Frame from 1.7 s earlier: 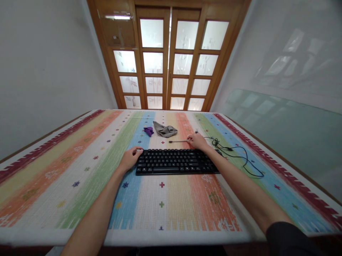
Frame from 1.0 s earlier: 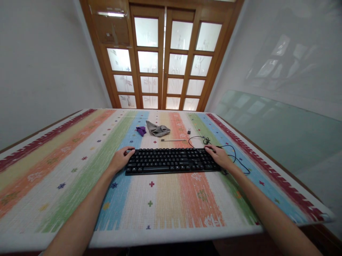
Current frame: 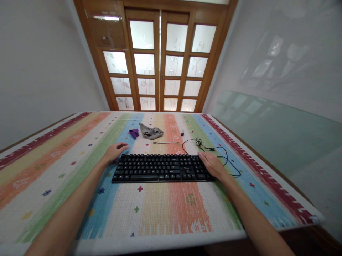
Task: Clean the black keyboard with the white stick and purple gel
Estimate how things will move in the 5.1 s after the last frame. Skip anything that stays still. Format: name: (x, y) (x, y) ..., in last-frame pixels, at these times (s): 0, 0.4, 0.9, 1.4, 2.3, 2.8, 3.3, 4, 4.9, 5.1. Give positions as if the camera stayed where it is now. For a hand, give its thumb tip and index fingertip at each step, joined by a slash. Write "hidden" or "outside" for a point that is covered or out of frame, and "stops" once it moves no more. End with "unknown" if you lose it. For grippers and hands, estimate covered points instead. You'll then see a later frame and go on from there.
purple cleaning gel: (134, 133) (134, 133) (135, 134) (127, 142) (125, 150) (122, 156) (121, 157) (125, 154) (129, 154) (128, 153)
left hand: (129, 147)/(128, 147) (137, 139)/(136, 135) (135, 137)/(135, 135) (124, 147)/(125, 142) (119, 154)/(122, 151) (116, 151)/(119, 148) (119, 150)/(124, 152) (121, 152)/(126, 153) stops
right hand: (199, 154)/(197, 159) (200, 154)/(196, 158) (200, 154)/(197, 159) (196, 154)/(192, 158) (130, 152)/(123, 148) (123, 157)/(125, 158) (119, 157)/(125, 155) (122, 153)/(126, 153) (129, 155)/(131, 154) (130, 153)/(132, 151)

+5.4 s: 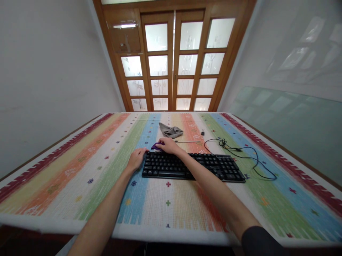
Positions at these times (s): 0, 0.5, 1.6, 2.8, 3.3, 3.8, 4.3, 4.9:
purple cleaning gel: (157, 146) (158, 153) (163, 153) (170, 150) (176, 152) (176, 151) (180, 152) (181, 148)
right hand: (156, 146)/(158, 146) (159, 154)/(160, 153) (162, 153)/(164, 152) (170, 152)/(172, 151) (176, 155)/(178, 155) (175, 152)/(177, 153) (180, 155)/(180, 154) (182, 148)/(181, 150)

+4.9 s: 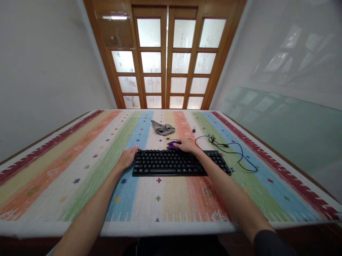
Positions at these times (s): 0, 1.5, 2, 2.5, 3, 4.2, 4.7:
purple cleaning gel: (173, 145) (182, 148) (187, 144) (187, 148) (191, 143) (195, 148) (195, 145)
right hand: (174, 144)/(173, 147) (186, 151)/(183, 151) (189, 146)/(185, 144) (190, 151)/(189, 151) (193, 144)/(191, 144) (198, 152)/(199, 151) (196, 147)/(197, 148)

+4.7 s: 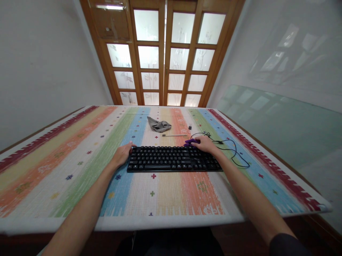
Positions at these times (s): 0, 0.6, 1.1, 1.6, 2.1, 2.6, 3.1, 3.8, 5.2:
purple cleaning gel: (190, 142) (147, 144) (134, 149) (138, 152) (148, 151) (158, 151) (162, 150) (169, 150) (173, 151)
right hand: (191, 144)/(192, 145) (146, 147)/(146, 146) (134, 155)/(136, 153) (142, 155)/(141, 155) (151, 155)/(151, 155) (161, 155)/(161, 154) (168, 155)/(167, 154) (176, 155)/(175, 155) (181, 157)/(176, 153)

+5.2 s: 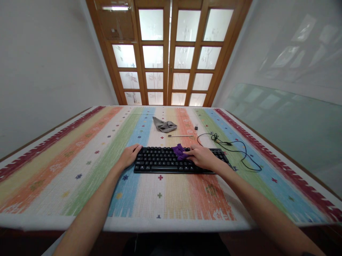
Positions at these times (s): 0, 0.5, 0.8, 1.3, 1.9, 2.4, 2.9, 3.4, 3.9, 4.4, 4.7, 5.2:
purple cleaning gel: (180, 151) (183, 151) (186, 152) (193, 152) (178, 150) (139, 151) (139, 151) (139, 150) (144, 153) (148, 153) (151, 154) (162, 152)
right hand: (187, 158)/(182, 154) (191, 158)/(187, 156) (194, 160)/(193, 159) (198, 158)/(196, 159) (178, 151)/(177, 151) (143, 152)/(142, 152) (143, 162)/(138, 163) (143, 163)/(137, 161) (152, 162)/(142, 161) (160, 162)/(148, 160) (165, 161)/(152, 159) (180, 161)/(164, 158)

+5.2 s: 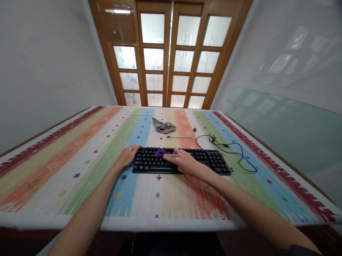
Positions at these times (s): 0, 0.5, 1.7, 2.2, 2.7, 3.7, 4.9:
purple cleaning gel: (161, 153) (168, 154) (182, 155) (183, 155) (187, 155) (183, 157) (138, 152)
right hand: (179, 162)/(163, 158) (187, 164)/(171, 159) (203, 164)/(185, 160) (203, 162)/(186, 160) (207, 163)/(191, 160) (190, 160)/(179, 158) (142, 163)/(139, 166)

